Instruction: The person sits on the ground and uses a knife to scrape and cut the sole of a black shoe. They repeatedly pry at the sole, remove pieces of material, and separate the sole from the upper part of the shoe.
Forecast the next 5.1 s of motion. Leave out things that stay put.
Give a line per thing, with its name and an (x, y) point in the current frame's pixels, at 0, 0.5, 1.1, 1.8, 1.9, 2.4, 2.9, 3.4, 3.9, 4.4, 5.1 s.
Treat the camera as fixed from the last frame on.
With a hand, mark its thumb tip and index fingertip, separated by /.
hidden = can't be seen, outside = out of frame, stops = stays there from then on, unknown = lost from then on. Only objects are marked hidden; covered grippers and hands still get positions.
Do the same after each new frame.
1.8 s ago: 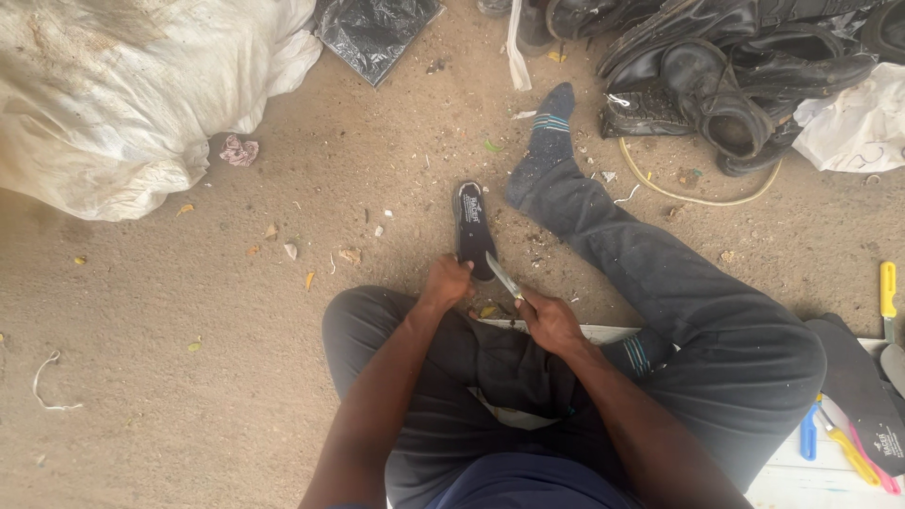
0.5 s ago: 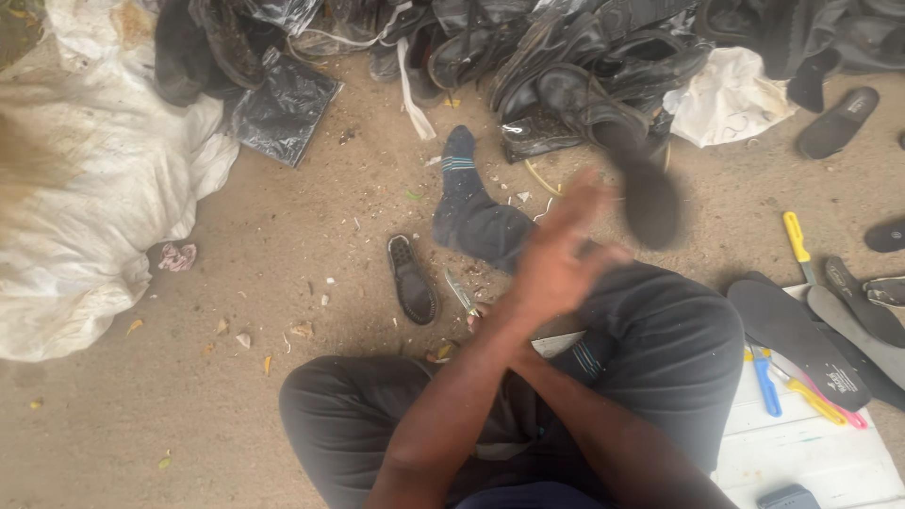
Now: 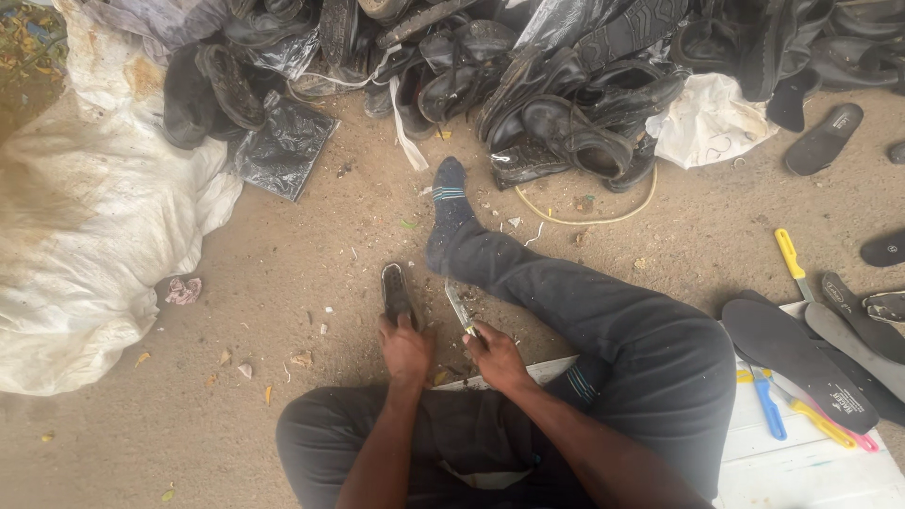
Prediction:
knife with steel blade: (462, 314) (517, 237) (537, 192) (505, 325) (496, 337) (457, 332) (445, 318) (436, 321) (440, 325) (434, 337) (464, 362)
black lace-up shoe: (577, 137) (577, 137) (504, 199) (397, 303) (404, 299) (410, 287) (414, 288) (416, 286) (416, 289) (418, 284) (444, 304)
left hand: (429, 326)/(404, 311) (101, 149)/(16, 128) (428, 304)/(418, 285) (416, 339)/(403, 331) (419, 331)/(414, 323) (413, 308)/(413, 302) (420, 312)/(419, 310) (415, 310)/(414, 306) (412, 311)/(407, 304) (413, 313)/(408, 307) (453, 323)/(451, 318)
right hand: (466, 337)/(466, 333) (497, 262)/(513, 250) (527, 233)/(537, 219) (511, 354)/(514, 354) (506, 366)/(509, 366) (474, 357)/(476, 337) (457, 334)/(454, 313) (455, 342)/(449, 313) (446, 336)/(448, 329) (445, 354)/(444, 357) (461, 366)/(465, 366)

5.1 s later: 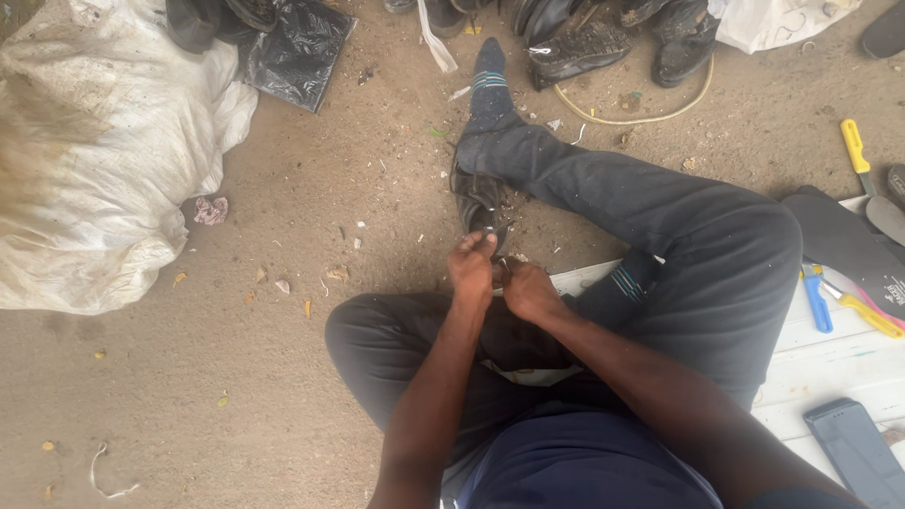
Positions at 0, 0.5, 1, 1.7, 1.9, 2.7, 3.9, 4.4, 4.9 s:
knife with steel blade: (503, 271) (512, 281) (507, 272) (524, 265) (528, 249) hidden (515, 227) (506, 227) (513, 235)
black lace-up shoe: (481, 215) (491, 216) (496, 213) (504, 204) (511, 205) (517, 206) (469, 210) (471, 204) (482, 189)
left hand: (489, 235)/(486, 231) (495, 229)/(494, 224) (494, 214)/(495, 210) (511, 244)/(503, 239) (531, 229)/(516, 228) (531, 194)/(509, 189) (501, 195)/(495, 198) (489, 186)/(490, 194) (500, 218)/(489, 190)
right hand: (501, 275)/(503, 276) (513, 297)/(516, 285) (501, 290)/(494, 295) (531, 280)/(526, 293) (528, 255)/(523, 265) (510, 254)/(503, 244) (519, 237)/(518, 240) (506, 235)/(509, 236) (510, 238)/(510, 232)

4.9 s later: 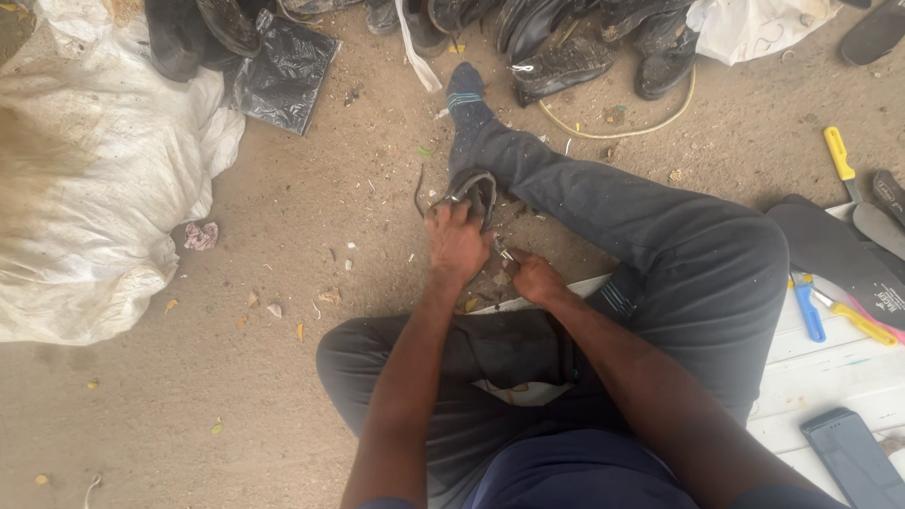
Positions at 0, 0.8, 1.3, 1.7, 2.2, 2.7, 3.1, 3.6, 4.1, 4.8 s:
knife with steel blade: (503, 253) (484, 268) (474, 301) (462, 320) (498, 281) (475, 218) (467, 238) (455, 280) (471, 285) (488, 233)
black lace-up shoe: (471, 208) (458, 225) (453, 223) (447, 230) (442, 227) (449, 237) (447, 242) (396, 263) (312, 344) (439, 240)
left hand: (490, 236)/(478, 209) (475, 224)/(472, 218) (455, 215)/(449, 217) (424, 214)/(428, 203) (443, 212)/(433, 181) (453, 212)/(443, 218) (441, 219)/(427, 220) (396, 245)/(388, 263) (273, 361)/(286, 332) (469, 267)/(435, 219)
right hand: (500, 256)/(501, 249) (491, 283)/(493, 277) (473, 312)/(474, 309) (456, 335)/(457, 322) (522, 289)/(523, 289) (483, 236)/(495, 239) (469, 254)/(474, 260) (469, 291)/(475, 298) (497, 301)/(493, 282) (504, 253)/(501, 243)

